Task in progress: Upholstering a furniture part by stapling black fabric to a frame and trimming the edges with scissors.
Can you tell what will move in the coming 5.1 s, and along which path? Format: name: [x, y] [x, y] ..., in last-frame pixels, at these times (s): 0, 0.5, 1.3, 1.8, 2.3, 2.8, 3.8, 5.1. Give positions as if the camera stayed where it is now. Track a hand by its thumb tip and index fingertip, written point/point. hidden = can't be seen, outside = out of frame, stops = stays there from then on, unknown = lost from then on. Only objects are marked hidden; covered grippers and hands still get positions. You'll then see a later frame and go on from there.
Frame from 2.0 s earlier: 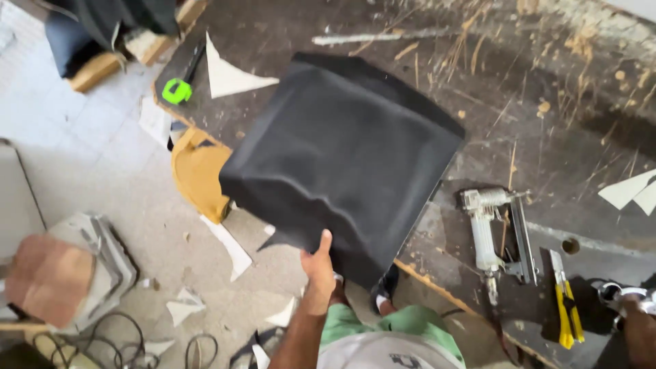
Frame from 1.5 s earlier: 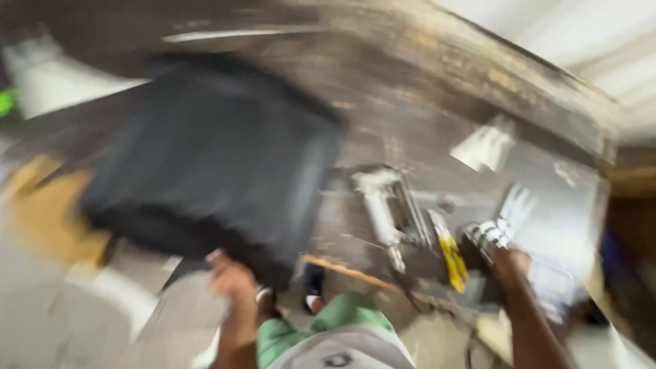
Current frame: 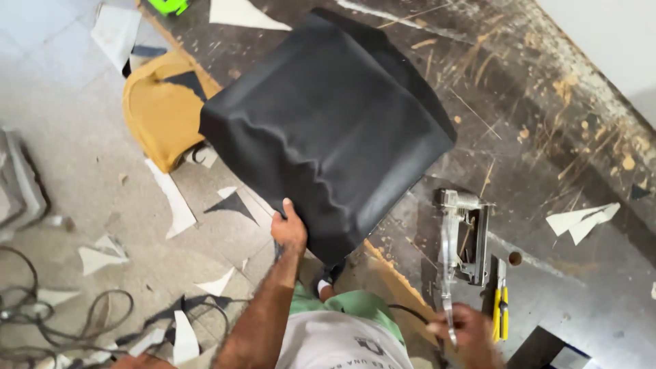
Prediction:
black fabric-covered chair panel: [330, 131] [329, 134] [334, 134] [336, 132] [339, 127] [339, 122] [336, 110] [346, 137]
metal scissors: [447, 287] [368, 275] [338, 250] [332, 228] [315, 192] [309, 170] [240, 128] [466, 77]
black fabric offcut strip: hidden hidden hidden hidden hidden hidden [258, 197] [195, 219]
left hand: [285, 201]/[290, 221] [284, 202]/[289, 221] [282, 205]/[288, 224] [281, 210]/[288, 228] [278, 211]/[286, 233] [270, 211]/[276, 232] [254, 223]/[256, 244] [256, 207]/[268, 209]
right hand: [433, 332]/[438, 320] [380, 295]/[372, 291] [331, 284]/[345, 291] [326, 263]/[338, 263] [316, 223]/[329, 229] [317, 196]/[333, 197] [250, 145]/[277, 147] [457, 98]/[468, 97]

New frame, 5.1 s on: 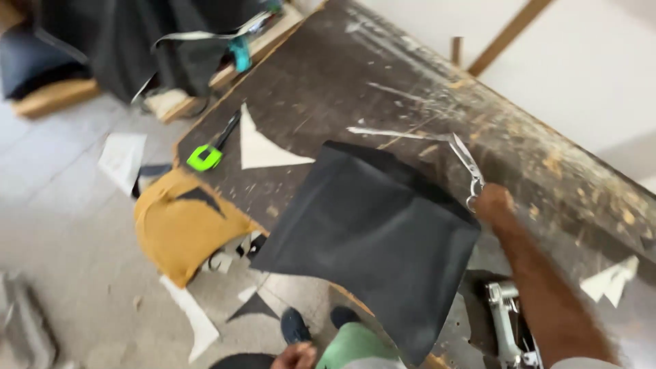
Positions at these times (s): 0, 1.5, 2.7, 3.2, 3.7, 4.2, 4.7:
black fabric-covered chair panel: [374, 241] [374, 250] [375, 237] [372, 245] [374, 248] [472, 245] [514, 270]
metal scissors: [472, 172] [491, 179] stops
left hand: [302, 332]/[314, 330] [377, 202]/[367, 186] [380, 195]/[371, 198] [375, 193]/[367, 197] [378, 183]/[377, 189] [467, 255]/[452, 252] [518, 336]/[525, 329]
right hand: [471, 195]/[480, 191] [400, 217]/[402, 184] [390, 183]/[392, 189] [383, 186]/[389, 191] [389, 187]/[393, 188] [507, 233]/[510, 245] [554, 318]/[559, 312]

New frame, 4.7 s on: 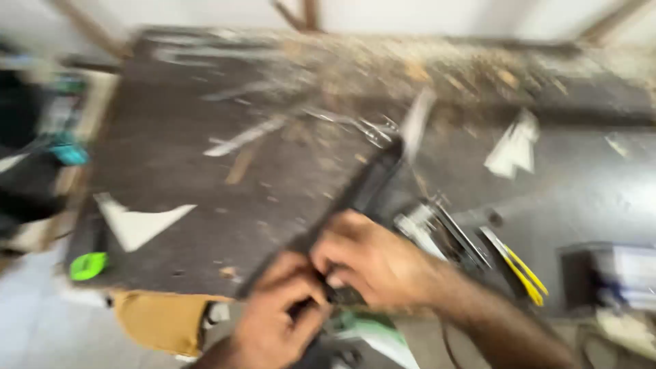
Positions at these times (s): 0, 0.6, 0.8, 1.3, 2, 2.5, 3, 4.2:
black fabric-covered chair panel: [333, 225] [350, 258] [352, 256] [345, 248] [336, 252] [336, 247] [340, 245] [375, 258]
pneumatic staple gun: [436, 234] [436, 234] [477, 242] [540, 334] [468, 356] [403, 344] [484, 253] [488, 283]
left hand: [322, 302]/[322, 293] [365, 321]/[403, 307] [357, 314]/[393, 297] [339, 303]/[374, 285] [334, 311]/[371, 292] [327, 306]/[365, 286] [314, 296]/[348, 278] [422, 230]/[450, 204]
right hand: [330, 275]/[322, 271] [475, 244]/[481, 233] [437, 255]/[448, 237] outside/[523, 354] outside/[508, 355] [404, 362]/[398, 352] [481, 290]/[489, 262] [502, 238]/[474, 230]

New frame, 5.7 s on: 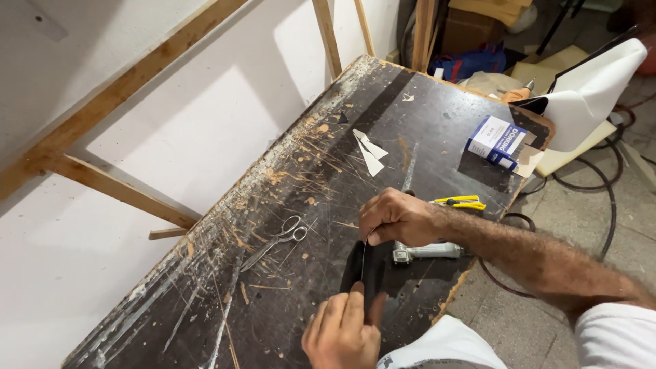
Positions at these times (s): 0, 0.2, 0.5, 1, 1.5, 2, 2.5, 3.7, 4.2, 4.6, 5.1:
black fabric-covered chair panel: [366, 287] [367, 287] [372, 282] [365, 281] [356, 298] [355, 299] [350, 288] [322, 323] [332, 332] [325, 341] [327, 345]
pneumatic staple gun: [422, 251] [422, 251] [422, 251] [422, 251] [422, 251] [422, 251] [422, 251] [422, 230] [452, 237] [419, 224] [414, 222]
left hand: [383, 291]/[357, 281] [383, 291]/[362, 282] [381, 290]/[377, 296] [379, 292]/[366, 283] [377, 320]/[364, 327] [393, 322]/[371, 312] [360, 305]/[359, 308] [324, 273]/[330, 249] [335, 276]/[343, 244] [327, 286]/[336, 247] [323, 287]/[331, 244]
right hand: [365, 242]/[368, 243] [370, 244]/[373, 245] [381, 248]/[364, 254] [394, 273]/[383, 268] [382, 270]/[377, 269] [381, 269]/[375, 268] [350, 266]/[357, 264] [423, 234]/[409, 212] [466, 256]/[478, 243] [441, 242]/[460, 228] [443, 240]/[456, 229]

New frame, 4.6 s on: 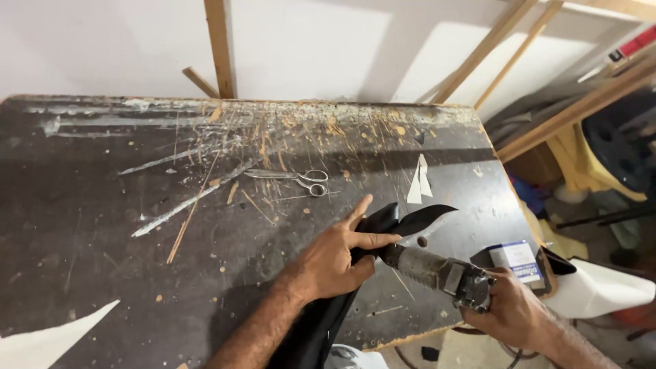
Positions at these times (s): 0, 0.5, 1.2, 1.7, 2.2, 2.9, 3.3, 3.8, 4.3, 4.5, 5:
black fabric-covered chair panel: [326, 302] [323, 307] [316, 310] [312, 316] [313, 318] [288, 318] [268, 303] [200, 320] [197, 325] [185, 324] [181, 319]
pneumatic staple gun: [439, 275] [438, 270] [435, 296] [430, 319] [407, 343] [361, 303] [374, 317] hidden hidden hidden hidden
left hand: [371, 263]/[398, 239] [361, 259]/[398, 233] [355, 246]/[400, 238] [354, 245]/[396, 238] [356, 247]/[397, 239] [335, 228]/[366, 218] [151, 306]/[199, 267] outside outside outside outside
right hand: [460, 307]/[487, 310] [463, 307]/[484, 309] [453, 324]/[433, 289] [455, 349]/[439, 299] [425, 365]/[404, 328] [345, 360]/[345, 331] [221, 357]/[201, 330] [110, 349]/[94, 335] outside outside outside

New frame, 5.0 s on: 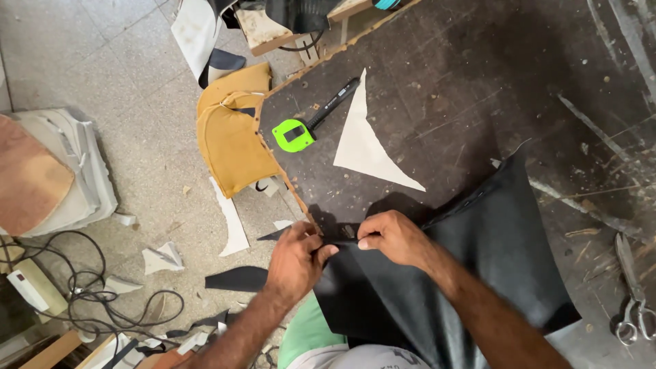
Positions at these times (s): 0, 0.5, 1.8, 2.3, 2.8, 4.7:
black fabric-covered chair panel: [441, 282] [435, 283] outside outside outside outside
left hand: [339, 248]/[321, 253] [322, 235]/[308, 251] outside outside outside outside
right hand: [358, 244]/[357, 243] [352, 234]/[359, 237] outside outside outside outside

